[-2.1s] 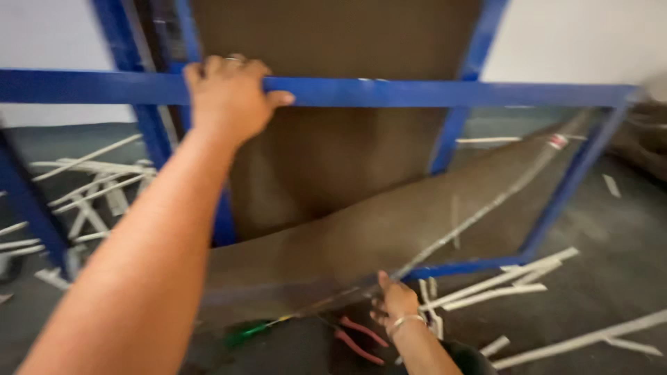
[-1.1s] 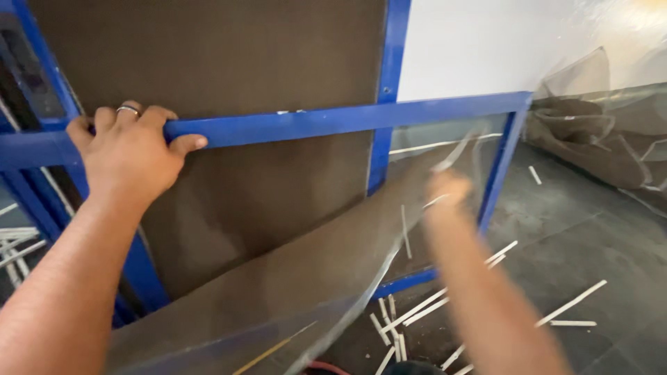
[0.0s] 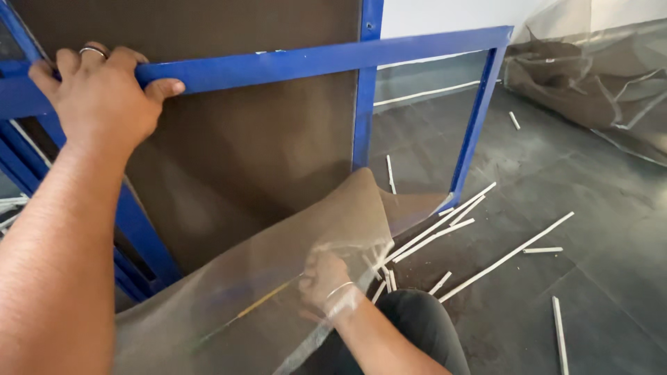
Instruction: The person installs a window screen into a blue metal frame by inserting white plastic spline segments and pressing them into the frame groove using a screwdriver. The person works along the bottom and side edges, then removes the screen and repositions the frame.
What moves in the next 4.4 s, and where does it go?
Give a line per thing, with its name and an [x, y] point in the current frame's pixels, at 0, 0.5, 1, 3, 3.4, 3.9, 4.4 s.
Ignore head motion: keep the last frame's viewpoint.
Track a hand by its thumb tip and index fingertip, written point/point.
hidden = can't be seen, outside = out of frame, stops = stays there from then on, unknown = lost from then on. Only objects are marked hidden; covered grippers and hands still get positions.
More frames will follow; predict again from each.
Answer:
blue metal window frame: [250, 187] [226, 177] [242, 177] [242, 177] [266, 179] [274, 182] [249, 184]
brown mesh screen sheet: [261, 292] [292, 294] [272, 301] [479, 275] [515, 274] [583, 260] hidden
left hand: [169, 90]/[134, 73] [175, 91]/[141, 51] outside [109, 304]/[76, 294] [245, 295]/[229, 277] [241, 294]/[228, 278] [199, 293]/[180, 268]
right hand: [321, 255]/[315, 256] [404, 221]/[400, 222] unknown

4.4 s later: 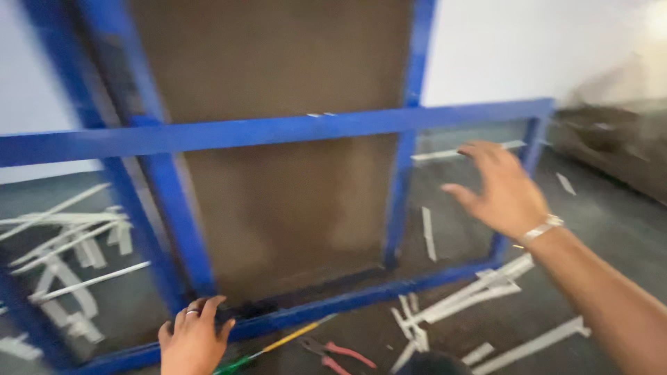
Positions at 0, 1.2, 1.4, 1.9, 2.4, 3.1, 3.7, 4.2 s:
blue metal window frame: [292, 224] [276, 213] [273, 216] [215, 243] [73, 296] [80, 279] [58, 338] hidden
left hand: [231, 322]/[219, 296] [29, 249]/[5, 244] [26, 253]/[3, 245] outside [62, 189]/[52, 191] [16, 162]/[19, 179] outside unknown
right hand: [456, 194]/[473, 157] [254, 145]/[260, 118] [257, 142]/[266, 119] [359, 156]/[352, 119] [160, 258]/[147, 205] [339, 211]/[349, 192] [323, 246]/[329, 238] unknown

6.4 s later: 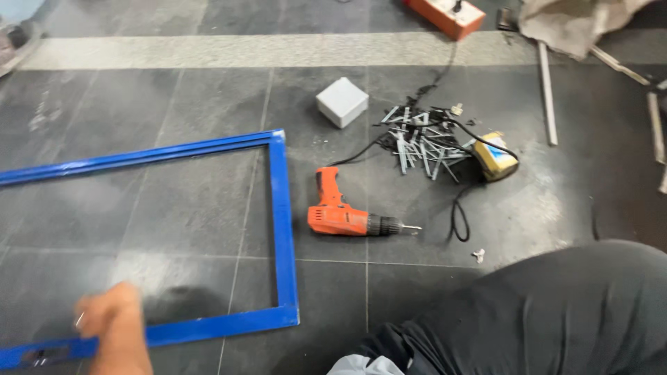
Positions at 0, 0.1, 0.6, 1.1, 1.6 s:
left hand: [137, 270]/[114, 282] [192, 248]/[163, 244] unknown

